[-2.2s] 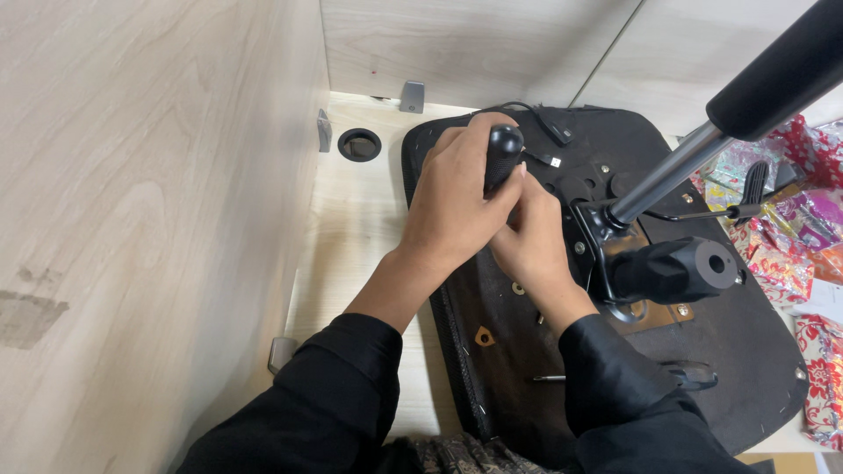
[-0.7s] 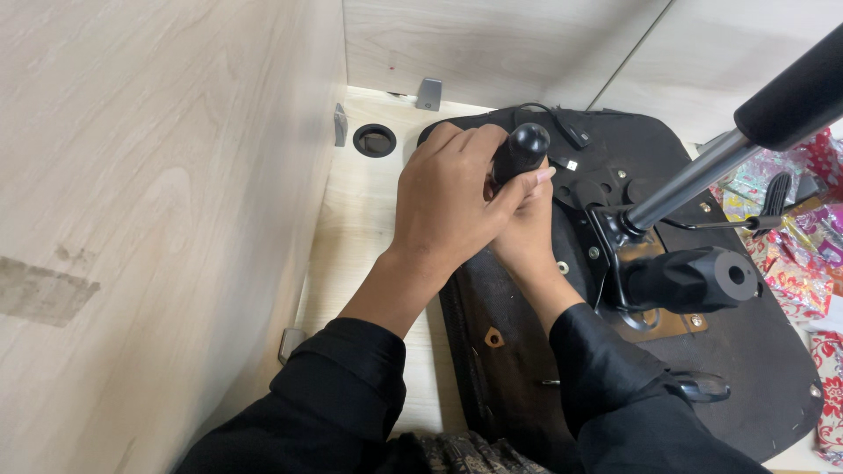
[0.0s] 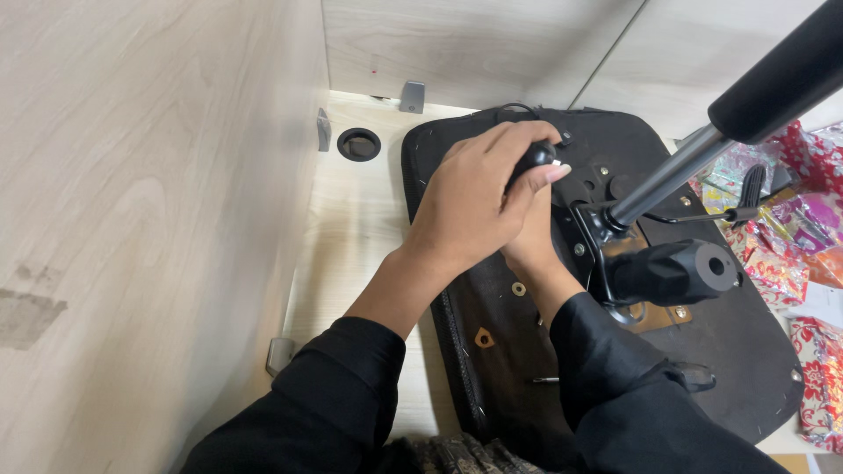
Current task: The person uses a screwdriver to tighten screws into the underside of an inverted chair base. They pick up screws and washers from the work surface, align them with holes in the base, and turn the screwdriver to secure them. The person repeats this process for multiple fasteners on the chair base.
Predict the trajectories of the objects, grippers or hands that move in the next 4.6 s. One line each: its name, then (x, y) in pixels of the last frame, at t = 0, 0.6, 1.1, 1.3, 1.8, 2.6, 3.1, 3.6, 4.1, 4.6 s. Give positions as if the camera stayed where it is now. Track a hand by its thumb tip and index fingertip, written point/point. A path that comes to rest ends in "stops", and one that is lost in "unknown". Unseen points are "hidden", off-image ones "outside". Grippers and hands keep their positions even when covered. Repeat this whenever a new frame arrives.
large black-handled screwdriver: (531, 162) (487, 145) (476, 169) (480, 164) (479, 157) (500, 167) (502, 186) (505, 174) (488, 177) (498, 174)
left hand: (562, 169)/(549, 134) (527, 148)/(492, 133) (511, 179)/(518, 126) (504, 177)/(520, 122) (519, 168)/(498, 143) (538, 184)/(494, 160) (538, 200)/(527, 165) (535, 199)/(497, 165) (517, 200)/(527, 155) (530, 197)/(516, 153)
right hand: (484, 173)/(496, 150) (470, 169)/(503, 157) (479, 190)/(470, 166) (491, 189)/(476, 161) (468, 201)/(486, 171) (474, 214)/(487, 163) (494, 221)/(492, 220) (489, 220)/(495, 210) (480, 219)/(469, 205) (472, 219)/(475, 188)

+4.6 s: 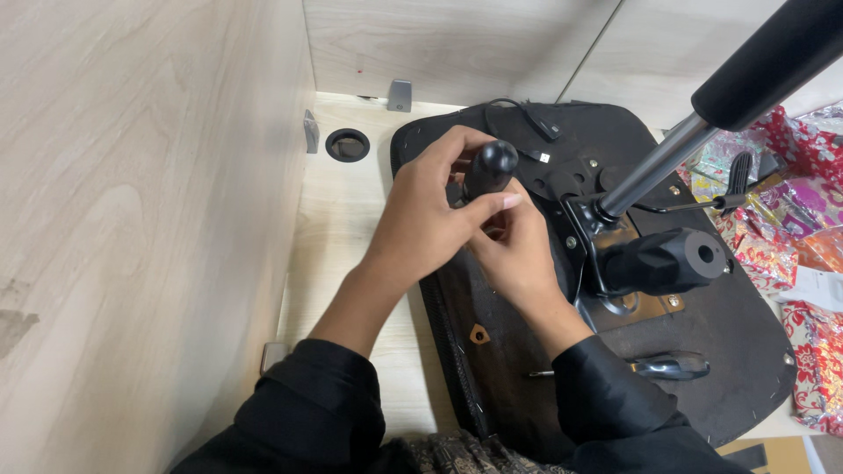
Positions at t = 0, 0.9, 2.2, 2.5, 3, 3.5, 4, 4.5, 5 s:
large black-handled screwdriver: (487, 172) (494, 179) (488, 182) (508, 194) (498, 187) (513, 195) (503, 191) (497, 181) (492, 184)
left hand: (519, 194)/(504, 151) (539, 193)/(489, 167) (509, 209)/(502, 186) (518, 223)/(527, 157) (520, 196)/(491, 170) (525, 218)/(518, 176) (529, 203)/(511, 169) (526, 203)/(510, 163) (528, 201)/(493, 162)
right hand: (463, 218)/(465, 187) (476, 222)/(479, 197) (480, 222)/(478, 213) (490, 230)/(483, 227) (489, 227)/(488, 219) (503, 239)/(497, 227) (491, 223)/(491, 202) (489, 225)/(486, 209) (476, 218)/(473, 180)

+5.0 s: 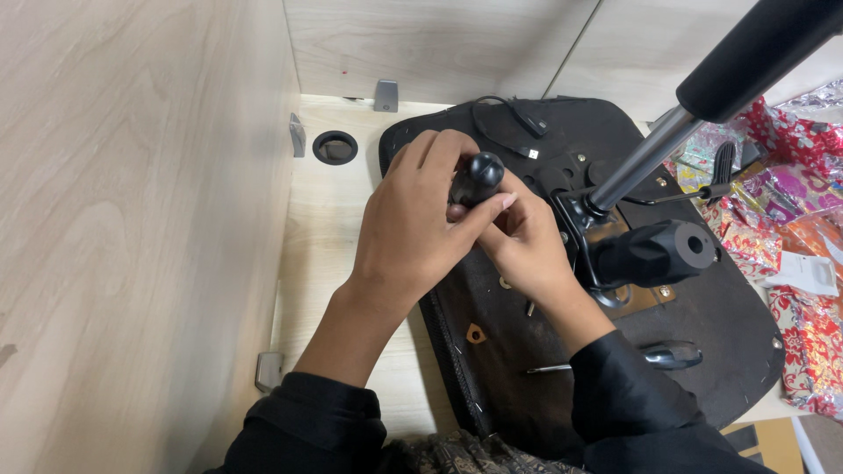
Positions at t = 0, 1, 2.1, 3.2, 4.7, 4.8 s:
large black-handled screwdriver: (476, 182) (485, 193) (516, 214) (527, 215) (497, 203) (498, 200)
left hand: (511, 199)/(476, 160) (507, 217)/(502, 176) (539, 231)/(535, 187) (537, 240)/(533, 183) (533, 229)/(491, 185) (531, 221)/(500, 177)
right hand: (460, 217)/(456, 179) (474, 232)/(465, 222) (474, 246)/(478, 228) (506, 250)/(506, 242) (471, 220)/(509, 211) (475, 219)/(506, 209)

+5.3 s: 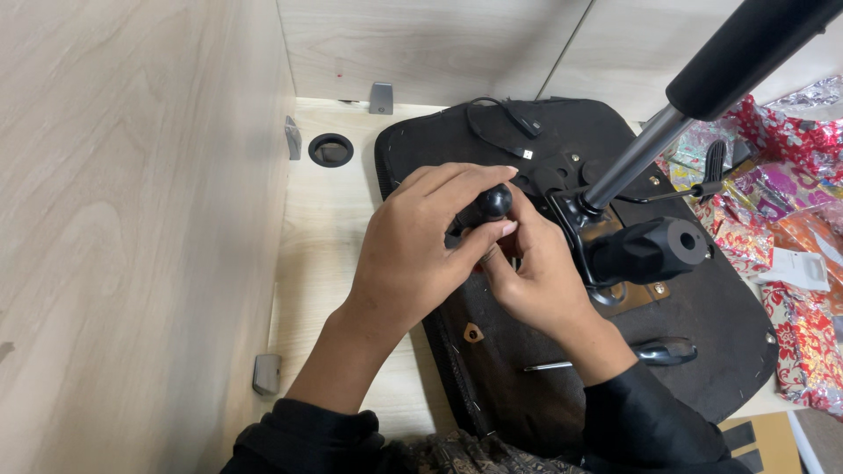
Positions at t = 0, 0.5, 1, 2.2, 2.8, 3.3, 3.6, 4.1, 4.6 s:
large black-handled screwdriver: (486, 207) (467, 193) (474, 206) (480, 222) (493, 228) (468, 204) (482, 198) (479, 201) (494, 202)
left hand: (513, 229)/(512, 171) (505, 210)/(474, 170) (503, 230)/(504, 167) (523, 241)/(481, 210) (503, 253)/(514, 190) (516, 208)/(458, 187) (505, 219)/(486, 164) (507, 222)/(464, 187) (506, 228)/(505, 166)
right hand: (479, 238)/(476, 191) (477, 222)/(472, 199) (469, 252)/(461, 209) (460, 248)/(462, 225) (473, 251)/(466, 237) (450, 225)/(456, 213) (468, 231)/(466, 223) (465, 236)/(459, 219) (474, 237)/(467, 225)

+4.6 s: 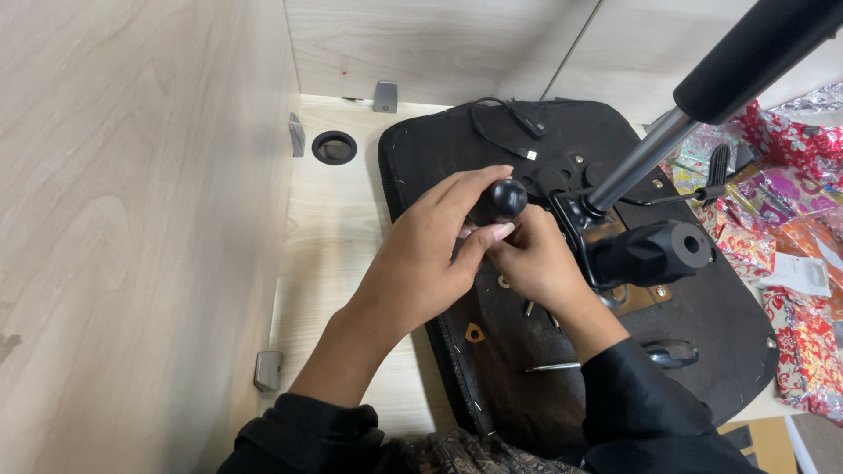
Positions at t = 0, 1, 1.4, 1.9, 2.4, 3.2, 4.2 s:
large black-handled screwdriver: (499, 204) (482, 212) (474, 219) (494, 223) (493, 228) (487, 210) (479, 212)
left hand: (511, 230)/(510, 168) (512, 235)/(501, 195) (509, 226)/(485, 201) (519, 252)/(492, 214) (520, 251)/(523, 194) (531, 222)/(519, 173) (505, 217)/(512, 179)
right hand: (478, 239)/(471, 227) (472, 248)/(460, 229) (474, 246)/(469, 228) (478, 256)/(468, 223) (469, 255)/(470, 242) (468, 242)/(478, 221) (481, 241)/(482, 192)

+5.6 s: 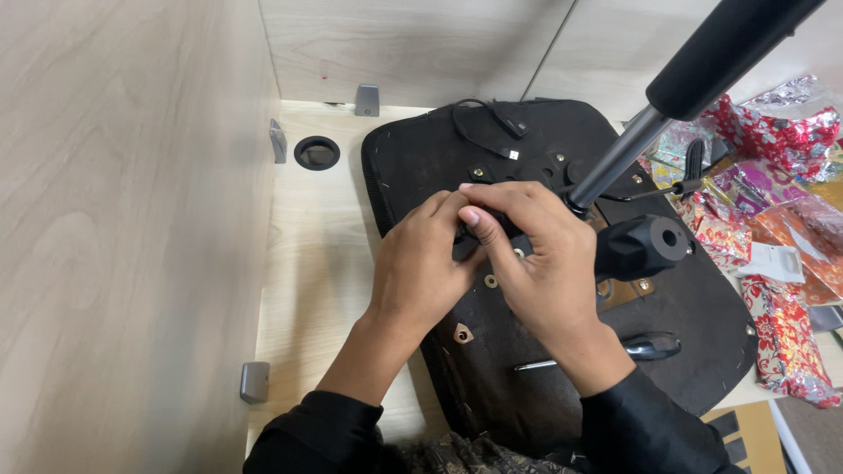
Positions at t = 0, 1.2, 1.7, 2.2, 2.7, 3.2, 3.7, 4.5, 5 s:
large black-handled screwdriver: (469, 226) (461, 226) (471, 221) (445, 245) (468, 223) (465, 239) (464, 233) (544, 192) (507, 193)
left hand: (491, 241)/(472, 212) (462, 244)/(465, 237) (457, 234)/(455, 216) (445, 258)/(456, 229) (456, 240)/(443, 221) (460, 258)/(460, 232) (470, 256)/(467, 212) (424, 234)/(407, 190) (435, 256)/(425, 237)
right hand: (471, 211)/(471, 186) (459, 237)/(439, 216) (446, 219)/(467, 202) (446, 274)/(434, 223) (443, 222)/(482, 222) (453, 231)/(486, 219) (477, 254)/(477, 210) (610, 152)/(620, 146) (542, 167)/(556, 154)

